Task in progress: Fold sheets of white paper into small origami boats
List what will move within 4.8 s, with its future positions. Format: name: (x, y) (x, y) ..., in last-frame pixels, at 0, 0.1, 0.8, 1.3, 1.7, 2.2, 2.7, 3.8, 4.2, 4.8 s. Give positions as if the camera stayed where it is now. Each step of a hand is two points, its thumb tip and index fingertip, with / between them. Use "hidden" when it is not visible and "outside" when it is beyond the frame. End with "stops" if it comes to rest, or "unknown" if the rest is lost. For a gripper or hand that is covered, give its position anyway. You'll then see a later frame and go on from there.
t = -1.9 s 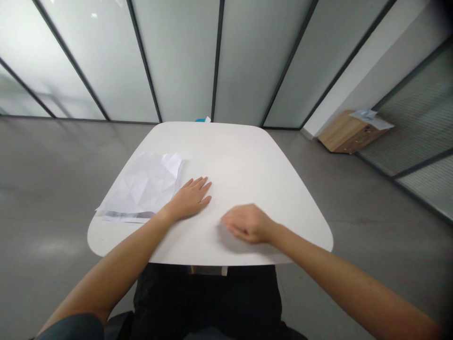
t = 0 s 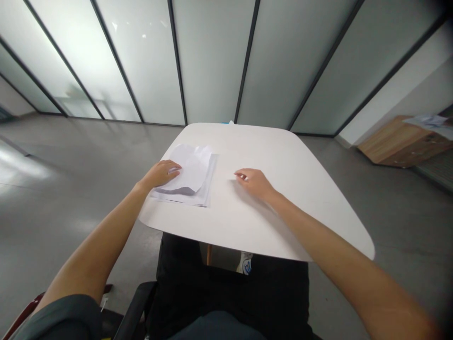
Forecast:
creased white paper sheet: (187, 169) (187, 169) (184, 172) (238, 160) (243, 174) (242, 178) (243, 179) (245, 172) stops
left hand: (180, 173)/(181, 170) (179, 173)/(181, 171) (171, 164)/(174, 160) (217, 157)/(217, 149) (224, 170)/(224, 164) (221, 169)/(222, 167) (221, 166)/(222, 166) (228, 166)/(226, 162) (223, 165)/(215, 158) (223, 177)/(225, 165)
right hand: (238, 177)/(234, 175) (221, 172)/(219, 172) (204, 166)/(206, 168) (261, 162)/(264, 162) (264, 173)/(268, 168) (267, 176)/(266, 172) (270, 173)/(271, 173) (273, 166)/(272, 164) (266, 176)/(271, 169) (265, 178)/(266, 176)

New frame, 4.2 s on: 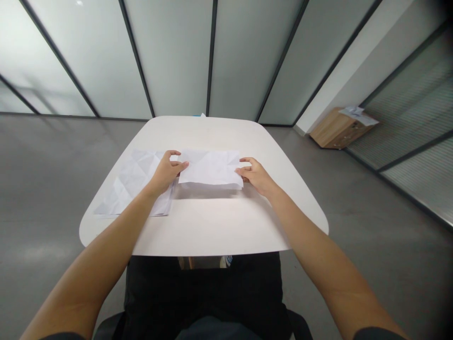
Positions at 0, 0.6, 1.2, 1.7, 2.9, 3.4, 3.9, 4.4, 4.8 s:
creased white paper sheet: (211, 168) (212, 168) (213, 175) (213, 179) (211, 189) stops
left hand: (189, 163)/(181, 155) (191, 176)/(192, 163) (190, 181)/(192, 155) (193, 180)/(202, 178) (197, 183)/(201, 187) (196, 186)/(205, 185) (199, 187)/(203, 187) (198, 202)/(202, 190) (198, 185)/(199, 188)
right hand: (235, 170)/(240, 162) (235, 172)/(236, 169) (233, 181)/(233, 162) (234, 180)/(226, 172) (226, 184)/(218, 187) (227, 187)/(214, 182) (227, 188)/(219, 186) (228, 207)/(222, 191) (230, 191)/(225, 192)

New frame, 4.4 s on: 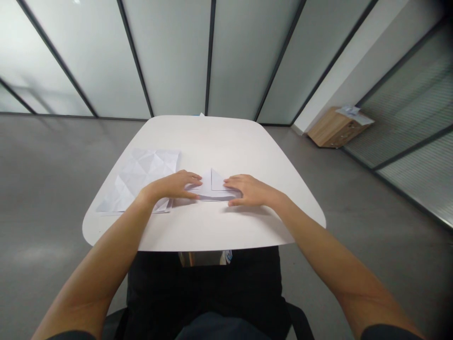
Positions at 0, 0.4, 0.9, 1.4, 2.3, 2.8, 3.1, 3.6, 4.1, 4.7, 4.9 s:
creased white paper sheet: (212, 187) (212, 187) (211, 187) (211, 188) (212, 186) (216, 176) (215, 182) (215, 172) stops
left hand: (199, 199)/(202, 188) (198, 183)/(199, 186) (194, 185)/(197, 179) (193, 187)/(198, 179) (199, 188)/(202, 172) (194, 172)/(200, 174) (193, 180)/(198, 181) (196, 176)/(199, 168) (197, 176)/(201, 176) (204, 180)/(204, 175) (204, 179)/(203, 177)
right hand: (228, 204)/(222, 189) (230, 189)/(224, 190) (229, 188)/(225, 184) (230, 188)/(224, 181) (230, 187)/(226, 180) (235, 174)/(231, 177) (234, 181)/(229, 182) (234, 175)/(230, 173) (234, 175)/(227, 176) (226, 181)/(226, 179) (222, 182)/(225, 177)

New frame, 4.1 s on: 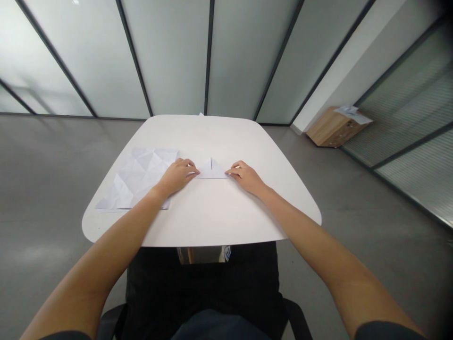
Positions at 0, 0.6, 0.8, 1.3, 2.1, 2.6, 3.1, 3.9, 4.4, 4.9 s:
creased white paper sheet: (212, 170) (212, 170) (211, 170) (212, 170) (212, 170) (210, 157) (210, 156) (205, 166) stops
left hand: (196, 174)/(199, 174) (203, 178)/(203, 174) (203, 177)/(202, 175) (203, 179)/(203, 173) (201, 170)/(199, 172) (202, 165)/(203, 162) (212, 172)/(210, 159) (201, 167)/(199, 165) (203, 168)/(201, 170) (202, 159)/(204, 161)
right hand: (232, 174)/(225, 174) (224, 179)/(224, 177) (221, 180)/(223, 176) (225, 177)/(224, 177) (226, 170)/(224, 169) (228, 162)/(224, 155) (210, 161)/(210, 158) (215, 167)/(211, 160) (213, 168)/(213, 156) (219, 161)/(212, 156)

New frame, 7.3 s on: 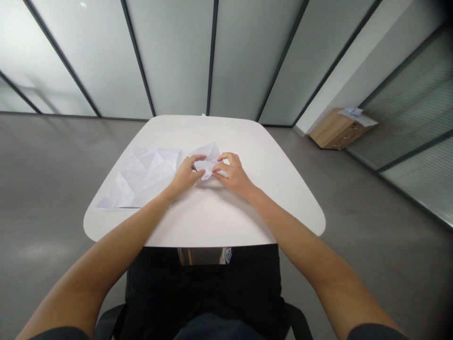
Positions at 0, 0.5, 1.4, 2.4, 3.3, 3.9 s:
creased white paper sheet: (208, 161) (211, 160) (210, 157) (209, 161) (212, 177) (212, 181)
left hand: (206, 172)/(206, 158) (209, 169)/(211, 158) (204, 165)/(204, 154) (202, 168)/(207, 161) (206, 166)/(205, 159) (210, 173)/(205, 168)
right hand: (212, 174)/(212, 172) (212, 169)/(214, 164) (212, 168)/(215, 164) (218, 173)/(213, 164) (220, 166)/(222, 161) (222, 169)/(215, 168)

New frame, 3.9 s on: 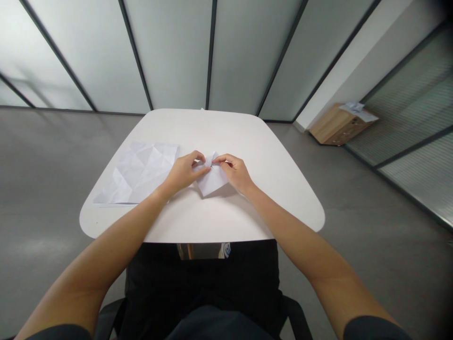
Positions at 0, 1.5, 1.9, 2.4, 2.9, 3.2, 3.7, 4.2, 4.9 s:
left hand: (209, 168)/(204, 163) (206, 161)/(208, 155) (209, 164)/(211, 158) (211, 165)/(211, 160) (213, 165)/(212, 163) (214, 167)/(212, 165) (209, 168)/(208, 165) (204, 167)/(203, 158) (195, 172)/(198, 169)
right hand: (221, 164)/(214, 163) (218, 162)/(219, 155) (216, 160)/(217, 162) (214, 161)/(216, 166) (214, 162)/(215, 167) (212, 164)/(216, 168) (214, 164)/(217, 169) (221, 160)/(225, 166) (223, 175)/(220, 173)

